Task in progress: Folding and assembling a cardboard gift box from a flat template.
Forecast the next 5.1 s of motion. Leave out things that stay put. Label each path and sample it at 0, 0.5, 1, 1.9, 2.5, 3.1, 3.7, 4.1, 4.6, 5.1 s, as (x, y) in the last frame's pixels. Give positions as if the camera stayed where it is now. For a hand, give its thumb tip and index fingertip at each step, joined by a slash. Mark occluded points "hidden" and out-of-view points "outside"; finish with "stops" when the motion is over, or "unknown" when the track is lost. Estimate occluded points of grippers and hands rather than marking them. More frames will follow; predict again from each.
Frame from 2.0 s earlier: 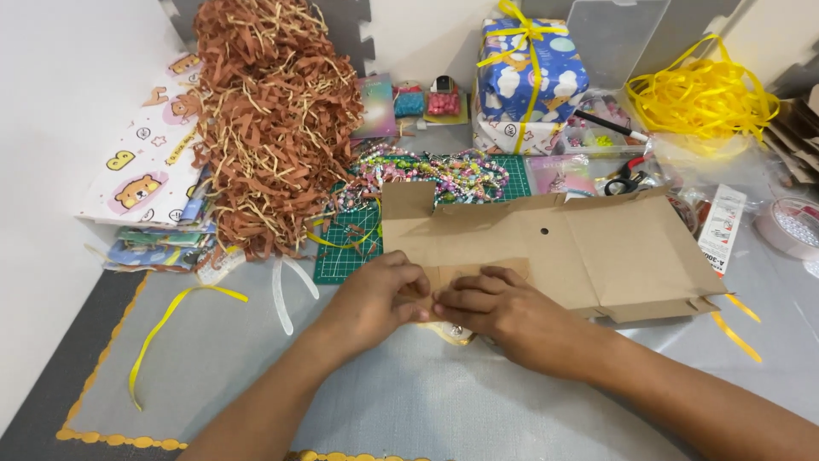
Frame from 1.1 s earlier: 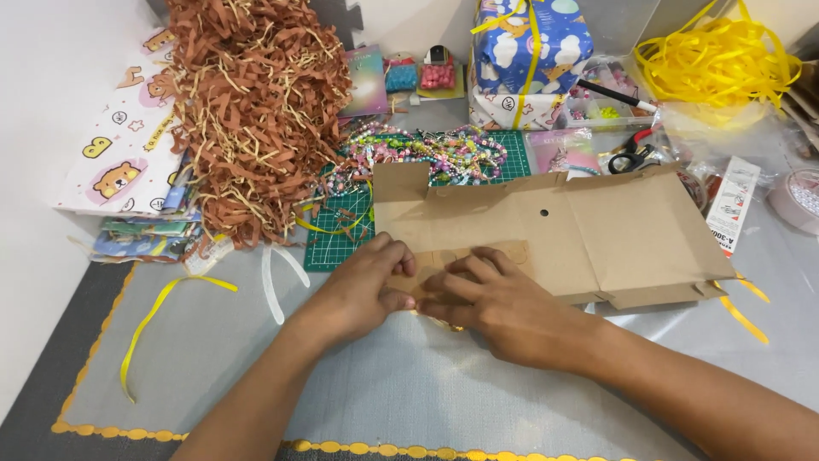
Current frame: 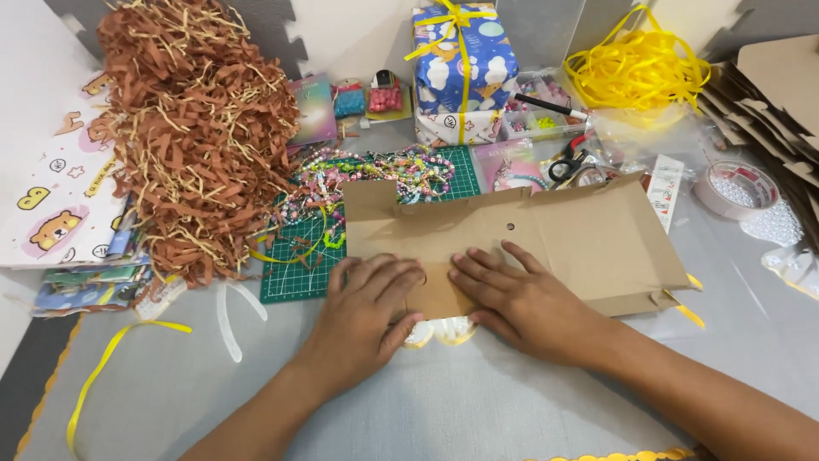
brown cardboard box template: (512, 256) (491, 262) (481, 271) (476, 265) (474, 265) (473, 265) (460, 263) (457, 260) (454, 260) (429, 266)
left hand: (419, 318)/(422, 272) (397, 303)/(395, 268) (395, 300)/(382, 303) (416, 319)/(415, 267) (421, 329)/(435, 277) (405, 334)/(435, 285) (453, 363)/(462, 315) (457, 354)/(458, 308) (443, 354)/(454, 314) (449, 351)/(416, 328)
right hand: (475, 322)/(455, 271) (464, 333)/(437, 283) (457, 341)/(427, 293) (483, 342)/(445, 316) (468, 313)/(448, 300) (525, 330)/(502, 292) (488, 306)/(483, 296) (491, 326)/(475, 305) (539, 314)/(503, 314) (573, 336)/(546, 292)

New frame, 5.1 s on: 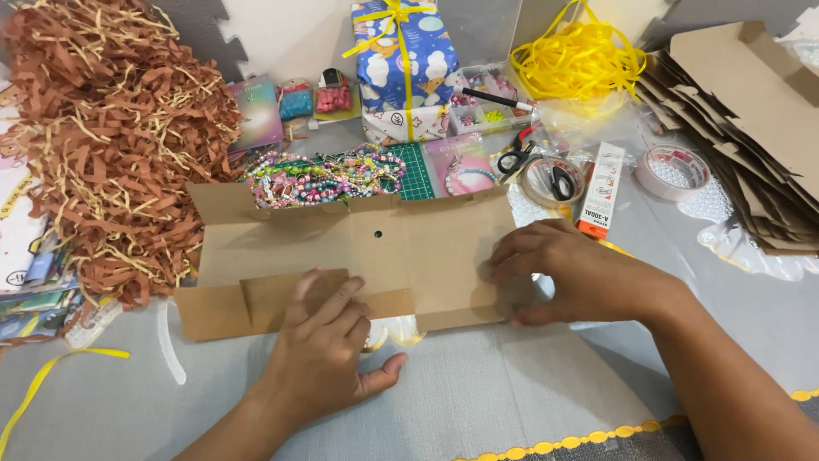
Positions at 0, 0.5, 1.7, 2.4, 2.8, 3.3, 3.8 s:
brown cardboard box template: (377, 265) (374, 262) (365, 264) (370, 262) (365, 261) (354, 263) (357, 263)
left hand: (401, 350)/(367, 329) (432, 313)/(408, 299) (424, 305)/(423, 305) (425, 310)/(423, 312) (422, 311)/(424, 299) (411, 312)/(413, 299) (483, 349)/(486, 299)
right hand: (523, 325)/(497, 282) (492, 305)/(485, 293) (447, 309)/(463, 272) (481, 304)/(482, 278) (545, 334)/(526, 282) (514, 294)/(512, 294) (506, 292)/(504, 282)

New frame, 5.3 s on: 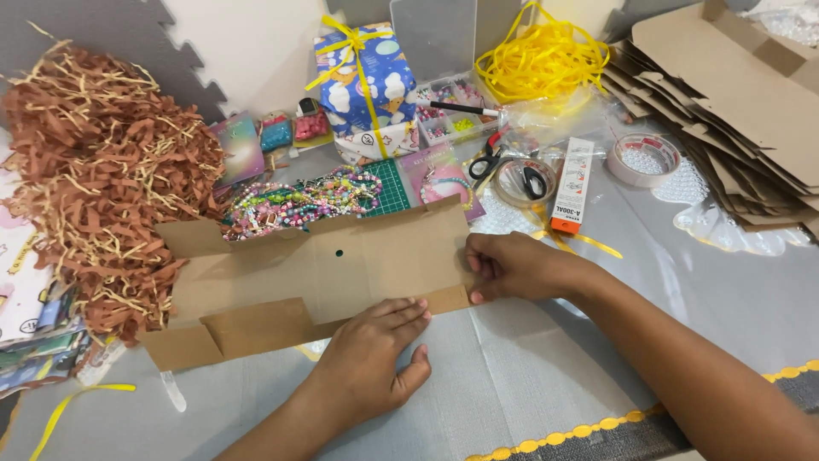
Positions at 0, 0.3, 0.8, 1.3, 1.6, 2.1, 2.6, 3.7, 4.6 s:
brown cardboard box template: (335, 282) (340, 275) (338, 277) (340, 279) (335, 277) (329, 277) (328, 276) (372, 280) (313, 250)
left hand: (419, 353)/(422, 319) (451, 359)/(448, 288) (437, 381)/(402, 321) (356, 335)/(359, 322) (341, 335)/(353, 317) (382, 369)/(361, 319) (331, 316)/(327, 263) (310, 342)/(315, 329) (306, 334)/(310, 332)
right hand: (478, 304)/(484, 275) (460, 294)/(473, 272) (465, 297)/(478, 272) (465, 297)/(474, 277) (440, 296)/(428, 291) (388, 352)/(364, 307) (385, 404)/(346, 316) (479, 262)/(475, 242) (454, 261)/(429, 253)

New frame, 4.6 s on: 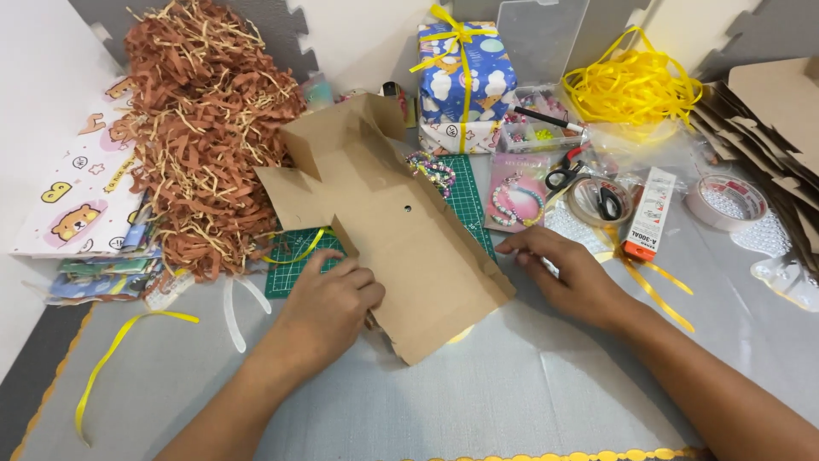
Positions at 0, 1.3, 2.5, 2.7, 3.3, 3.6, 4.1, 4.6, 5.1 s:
brown cardboard box template: (388, 224) (398, 222) (399, 220) (401, 211) (400, 214) (399, 215) (399, 219) (399, 217) (411, 232)
left hand: (367, 305)/(371, 304) (396, 333)/(384, 333) (423, 347)/(404, 339) (448, 332)/(441, 322) (408, 339)/(399, 326) (406, 341)/(420, 332) (367, 374)/(401, 308) (379, 349)/(383, 344) (434, 356)/(433, 348)
right hand: (525, 262)/(502, 250) (495, 294)/(512, 290) (505, 300)/(488, 294) (482, 310)/(465, 304) (512, 286)/(507, 283) (499, 290)/(501, 269) (508, 275)/(502, 260) (492, 310)/(477, 303) (453, 367)/(453, 353)

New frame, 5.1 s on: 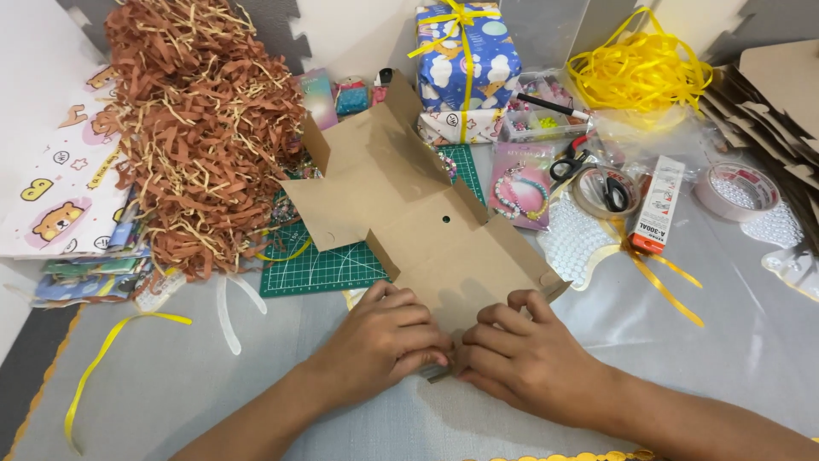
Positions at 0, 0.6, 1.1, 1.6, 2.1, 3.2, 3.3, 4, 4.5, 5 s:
brown cardboard box template: (418, 232) (427, 224) stops
left hand: (443, 360)/(442, 352) (440, 373)/(439, 360) (460, 358)/(450, 347) (452, 366)/(465, 355) (454, 383)/(460, 358) (533, 295)/(559, 252) (536, 294)/(564, 244) (538, 285)/(532, 281) (531, 288)/(539, 286) (551, 333)/(544, 302)
right hand: (463, 371)/(464, 358) (498, 380)/(491, 369) (481, 390)/(499, 372) (502, 373)/(487, 362) (520, 396)/(488, 386) (573, 295)/(581, 280) (578, 296)/(579, 277) (584, 299)/(572, 274) (571, 292)/(562, 292) (553, 291)/(571, 282)

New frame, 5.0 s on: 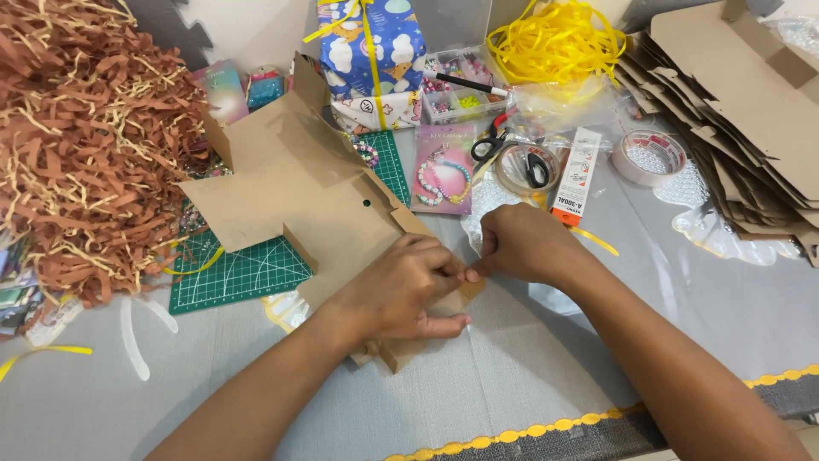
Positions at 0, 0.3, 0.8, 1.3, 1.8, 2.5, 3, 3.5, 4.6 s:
brown cardboard box template: (339, 220) (338, 222) (333, 222) (331, 221) (332, 225) (323, 234) (320, 233) (339, 238) (417, 310)
left hand: (467, 318)/(462, 286) (462, 308)/(459, 283) (415, 241)/(417, 230) (411, 248)/(410, 215) (389, 247)/(402, 218) (396, 238)/(400, 229) (361, 241)/(365, 237) (167, 209)/(157, 140) (314, 324)/(333, 320)
right hand: (475, 272)/(492, 260) (496, 285)/(508, 273) (451, 243)/(442, 234) (449, 252)/(419, 221) (472, 272)/(445, 248) (434, 262)/(431, 247) (434, 271)/(441, 254) (475, 224)/(467, 217) (398, 409)/(378, 401)

